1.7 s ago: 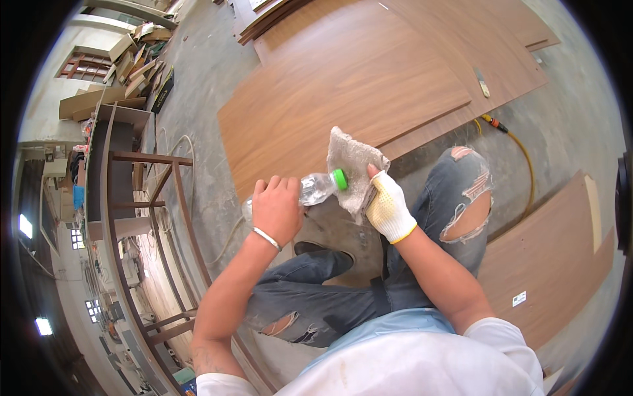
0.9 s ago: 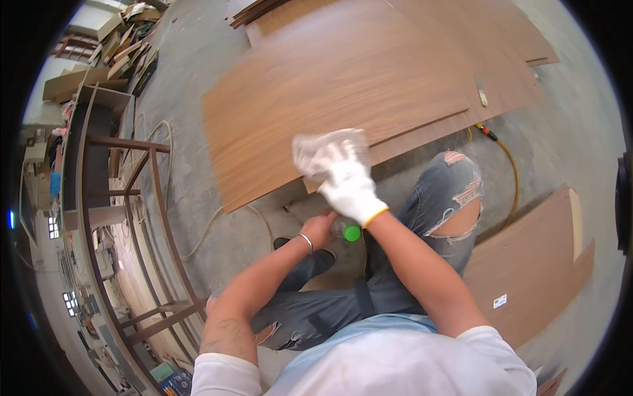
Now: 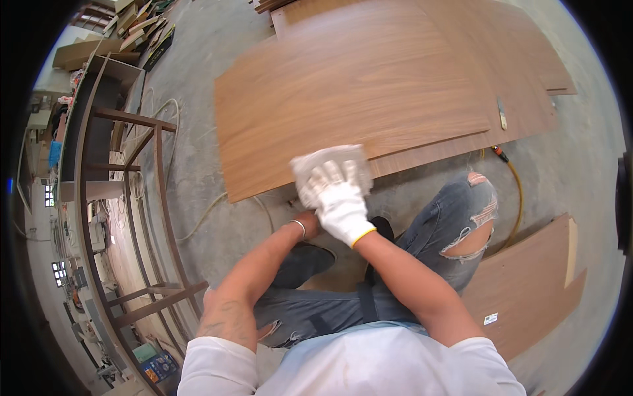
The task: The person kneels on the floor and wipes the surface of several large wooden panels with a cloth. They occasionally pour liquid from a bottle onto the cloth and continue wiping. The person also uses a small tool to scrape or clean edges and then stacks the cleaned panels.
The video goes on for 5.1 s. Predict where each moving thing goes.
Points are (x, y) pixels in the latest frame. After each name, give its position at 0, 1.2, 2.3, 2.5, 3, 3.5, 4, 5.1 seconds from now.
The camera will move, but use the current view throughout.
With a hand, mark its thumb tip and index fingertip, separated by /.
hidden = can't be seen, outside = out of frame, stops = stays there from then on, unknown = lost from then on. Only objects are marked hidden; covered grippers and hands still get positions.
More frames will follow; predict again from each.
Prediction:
folded beige cloth: (330, 171) (341, 165) (369, 159) (418, 138) (325, 163) (465, 110) (456, 126) (434, 62)
rectangular brown wooden panel: (346, 103) (346, 103) (346, 103) (346, 103) (346, 103) (343, 104) (330, 102) (324, 100)
left hand: (323, 233)/(323, 216) (289, 177)/(284, 141) (287, 178)/(284, 140) (287, 176)/(283, 139) (285, 170)/(281, 137) (282, 175)/(280, 136) (260, 179)/(259, 142) (407, 147)/(400, 110)
right hand: (330, 196)/(326, 174) (337, 188)/(331, 164) (359, 183)/(354, 158) (397, 163)/(405, 136) (319, 189)/(309, 169) (454, 133)/(456, 107) (458, 153)/(452, 126) (421, 82)/(422, 60)

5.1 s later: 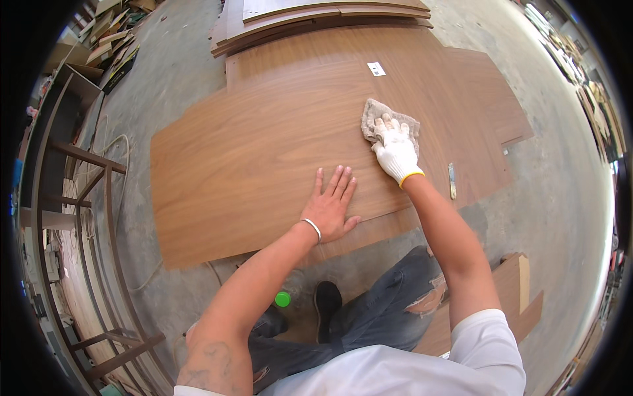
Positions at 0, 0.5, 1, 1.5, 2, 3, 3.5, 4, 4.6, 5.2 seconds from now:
folded beige cloth: (390, 125) (385, 200) (397, 110) (398, 111) (387, 106) (381, 156) (396, 215) (363, 187) (388, 208) (380, 204)
rectangular brown wooden panel: (272, 166) (271, 177) (273, 170) (276, 171) (269, 169) (262, 167) (268, 171) (266, 168) (261, 172) (254, 173)
left hand: (356, 219)/(350, 181) (328, 238)/(325, 203) (331, 239)/(326, 203) unknown
right hand: (374, 146)/(378, 122) (372, 228)/(376, 196) (375, 124)/(380, 106) (374, 122)/(383, 104) (370, 110)/(378, 95) (367, 175)/(372, 150) (377, 240)/(387, 211) (339, 209)/(346, 185) (363, 226)/(380, 203) (357, 226)/(367, 199)

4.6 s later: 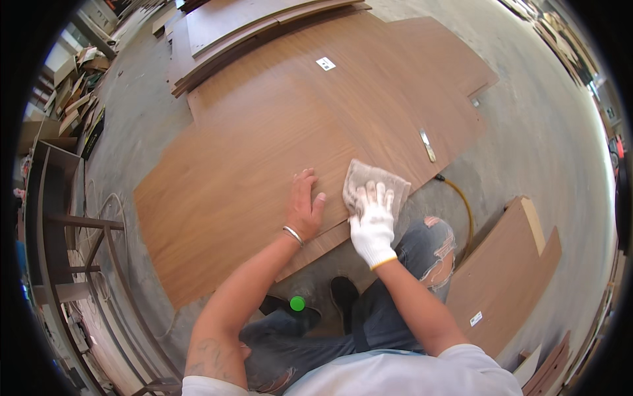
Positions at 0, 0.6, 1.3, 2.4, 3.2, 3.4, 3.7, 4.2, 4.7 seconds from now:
folded beige cloth: (375, 191) (364, 190) (365, 167) (217, 128) (319, 64) (313, 68) (209, 137) (170, 174) (317, 69)
rectangular brown wooden panel: (245, 190) (240, 192) (240, 191) (255, 191) (252, 190) (249, 190) (249, 191) (260, 190) (256, 191)
left hand: (324, 195)/(319, 179) (333, 201)/(327, 184) (162, 266)/(170, 274) (189, 269)/(194, 279) (189, 264)/(194, 275) stops
right hand: (356, 215)/(366, 188) (350, 217)/(353, 188) (356, 189)/(360, 162) (211, 141)/(205, 135) (308, 64)/(321, 56) (297, 78)/(304, 66) (199, 154)/(193, 144) (166, 191)/(165, 191) (302, 77)/(300, 72)

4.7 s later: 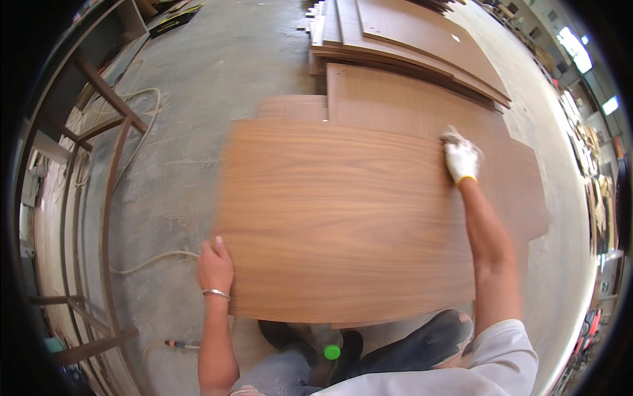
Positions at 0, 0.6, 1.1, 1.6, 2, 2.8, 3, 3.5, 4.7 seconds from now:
folded beige cloth: (462, 148) (471, 149) (481, 225) (488, 240) (492, 243) (516, 282) stops
rectangular brown wooden panel: (351, 220) (353, 221) (359, 217) (373, 223) (377, 230) (503, 285) (450, 185) (395, 251) (449, 392)
left hand: (218, 237)/(212, 250) (217, 240)/(210, 252) (219, 235)/(212, 247) (214, 245)/(212, 251) (199, 250)/(206, 262) unknown
right hand: (444, 142)/(441, 133) (457, 150)/(453, 135) (471, 238)/(481, 221) (474, 255)/(495, 239) (476, 270)/(488, 258) (592, 228)/(578, 221) (581, 182)/(565, 160) (513, 214)/(512, 208) outside

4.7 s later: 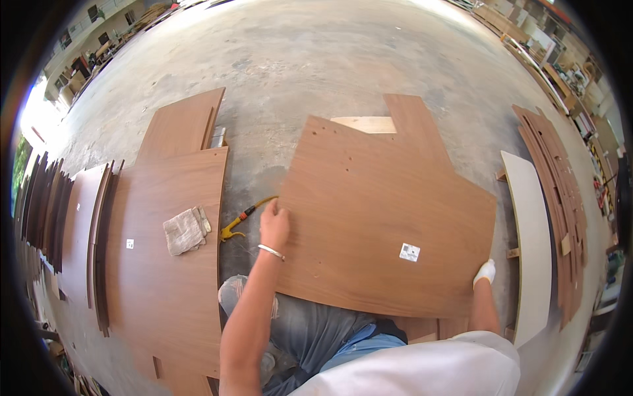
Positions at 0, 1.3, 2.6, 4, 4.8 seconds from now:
rectangular brown wooden panel: (381, 226) (376, 245) (402, 234) (400, 234) (384, 224)
left hand: (287, 211)/(281, 200) (314, 246)/(313, 247) (380, 281)/(377, 266) (384, 286)/(384, 269) (386, 286)/(385, 270)
right hand: (493, 258)/(485, 257) (478, 306)/(480, 313) (457, 244)/(470, 243) (437, 318)/(435, 326) (415, 314)/(422, 317)

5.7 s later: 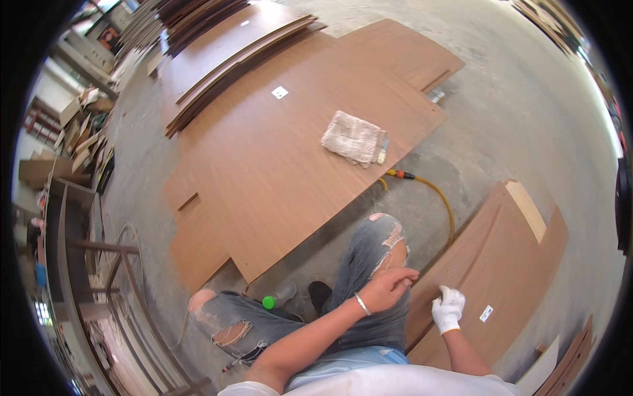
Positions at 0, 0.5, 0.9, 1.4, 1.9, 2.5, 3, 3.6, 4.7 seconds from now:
clear plastic bottle with green cap: (281, 295) (281, 295) (281, 293) (286, 291) (314, 272) (308, 259) hidden hidden (201, 312)
rectangular brown wooden panel: (490, 302) (485, 290) stops
left hand: (407, 281)/(415, 274) (258, 282)/(256, 271) (264, 299)/(254, 294) (280, 300)/(268, 296) (306, 279)/(293, 275) (300, 269)/(295, 256) (304, 271)/(301, 260) (311, 264)/(308, 255) (194, 320)/(184, 315)
right hand: (437, 301)/(442, 288) (436, 297)/(443, 275) (438, 298)/(443, 276) (436, 299)/(441, 276) (431, 302)/(438, 279) (432, 297)/(439, 275) (423, 284)/(441, 269) (432, 243)/(436, 233) (361, 156)/(367, 130)

